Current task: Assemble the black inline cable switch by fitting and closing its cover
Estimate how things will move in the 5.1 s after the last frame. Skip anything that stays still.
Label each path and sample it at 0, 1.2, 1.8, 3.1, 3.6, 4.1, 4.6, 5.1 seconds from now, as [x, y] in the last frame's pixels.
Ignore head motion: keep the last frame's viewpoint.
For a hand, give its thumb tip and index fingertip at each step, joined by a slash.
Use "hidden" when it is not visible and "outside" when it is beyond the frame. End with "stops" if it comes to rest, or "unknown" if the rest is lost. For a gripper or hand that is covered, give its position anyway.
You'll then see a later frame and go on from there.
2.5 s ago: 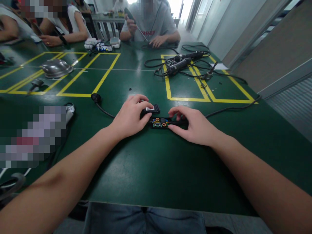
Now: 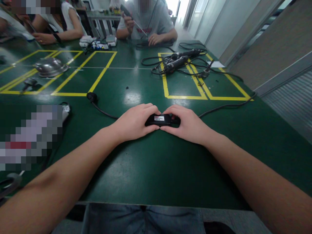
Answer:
black switch cover with white label: [159, 118] [143, 104] [144, 103] [144, 103] [144, 103] [144, 103] [144, 104] [161, 114]
left hand: [156, 127]/[158, 119] [145, 109]/[144, 109] [152, 123]/[149, 120] [145, 121]/[144, 124] [147, 120]/[147, 122] [149, 119]/[147, 123] [140, 109]/[140, 102] [155, 121]/[157, 113]
right hand: [161, 128]/[162, 120] [165, 123]/[169, 118] [168, 122]/[171, 121] [171, 123]/[171, 124] [170, 121]/[170, 123] [167, 121]/[170, 123] [166, 122]/[166, 116] [176, 120]/[164, 109]

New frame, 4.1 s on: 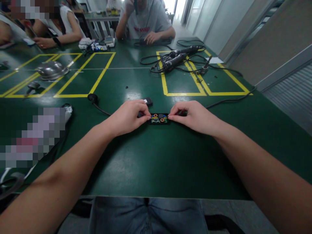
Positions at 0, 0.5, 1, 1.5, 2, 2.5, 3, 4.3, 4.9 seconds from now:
black switch cover with white label: [144, 102] [143, 103] [160, 112] [159, 117] [159, 117] [159, 117] [159, 116] [142, 101] [142, 101]
left hand: [149, 117]/[147, 122] [140, 108]/[140, 101] [154, 119]/[156, 111] [153, 123]/[156, 115] [153, 124]/[156, 115] [153, 123]/[155, 115] [155, 124]/[157, 115] [152, 122]/[150, 121] [150, 113]/[151, 111]
right hand: [167, 119]/[169, 121] [166, 120]/[165, 114] [175, 118]/[163, 108] [169, 120]/[162, 115] [164, 124]/[162, 117] [164, 123]/[161, 116] [163, 126]/[161, 116] [168, 121]/[171, 119] [173, 116]/[171, 114]

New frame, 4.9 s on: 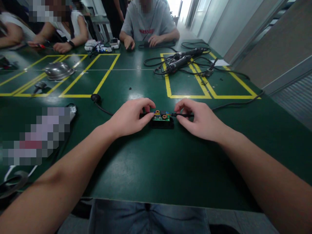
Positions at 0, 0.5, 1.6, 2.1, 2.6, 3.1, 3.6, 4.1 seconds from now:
circuit board with black power cable: [162, 116] [159, 114] [160, 113] [161, 119] [161, 123] stops
left hand: [153, 115]/[154, 112] [146, 114]/[149, 113] [147, 113]/[152, 112] [147, 122]/[154, 117] [147, 126]/[152, 124] [144, 127]/[147, 126] [145, 123]/[148, 126] [147, 124]/[150, 127]
right hand: [176, 118]/[174, 116] [173, 115]/[169, 114] [172, 115]/[167, 114] [173, 122]/[169, 121] [175, 125]/[172, 126] [175, 124]/[174, 124] [172, 123]/[171, 124] [173, 123]/[170, 124]

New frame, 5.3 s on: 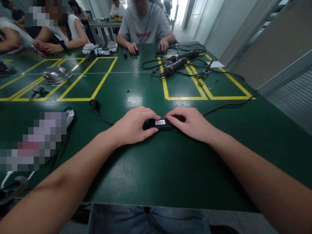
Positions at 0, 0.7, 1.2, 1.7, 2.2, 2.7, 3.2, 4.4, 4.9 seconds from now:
black switch cover with white label: [160, 123] [161, 122] [161, 122] [149, 110] [149, 108] [149, 108] [149, 108] [146, 109] [160, 119]
left hand: [156, 128]/[160, 121] [157, 130]/[159, 123] [157, 130]/[160, 121] [147, 114]/[148, 107] [149, 124]/[146, 124] [150, 122]/[148, 122] [146, 122]/[147, 123] [144, 112]/[147, 106] [156, 125]/[162, 116]
right hand: [167, 117]/[164, 121] [168, 118]/[161, 120] [163, 129]/[162, 122] [163, 127]/[163, 104] [171, 126]/[173, 122] [171, 122]/[173, 122] [171, 123]/[173, 124] [170, 122]/[171, 123] [173, 129]/[166, 114]

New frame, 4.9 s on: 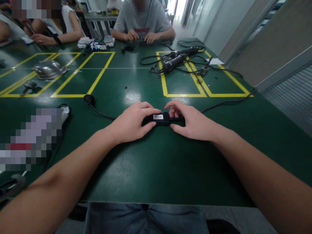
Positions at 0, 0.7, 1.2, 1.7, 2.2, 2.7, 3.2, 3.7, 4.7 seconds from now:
black switch cover with white label: [158, 117] [159, 117] [160, 115] [159, 116] [159, 116] [159, 117] [160, 116] [149, 106] [146, 105]
left hand: [154, 123]/[161, 114] [154, 124]/[160, 109] [156, 121]/[160, 113] [155, 123]/[159, 115] [155, 123]/[159, 116] [155, 123]/[159, 115] [160, 123]/[159, 116] [147, 110]/[146, 104] [153, 119]/[149, 121]
right hand: [171, 127]/[165, 112] [162, 126]/[162, 117] [162, 127]/[158, 114] [163, 124]/[157, 116] [163, 124]/[157, 118] [162, 124]/[157, 117] [162, 127]/[158, 117] [162, 126]/[162, 111] [168, 120]/[170, 121]

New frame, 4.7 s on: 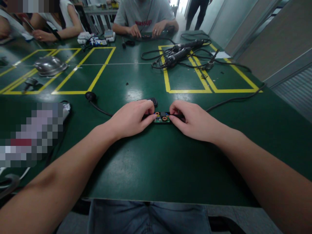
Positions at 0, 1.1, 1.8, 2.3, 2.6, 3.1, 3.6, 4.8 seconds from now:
black switch cover with white label: [150, 101] [150, 101] [150, 101] [150, 101] [150, 101] [150, 101] [146, 102] [160, 112]
left hand: [155, 116]/[150, 118] [147, 118]/[149, 117] [149, 119]/[149, 119] [149, 121]/[148, 122] [147, 120]/[147, 121] [147, 118]/[150, 120] [147, 106]/[153, 99] [155, 119]/[161, 111]
right hand: [170, 117]/[172, 118] [173, 117]/[172, 116] [173, 120]/[173, 118] [173, 120]/[174, 120] [172, 120]/[172, 119] [174, 117]/[175, 120] [172, 117]/[171, 119] [164, 120]/[160, 112]

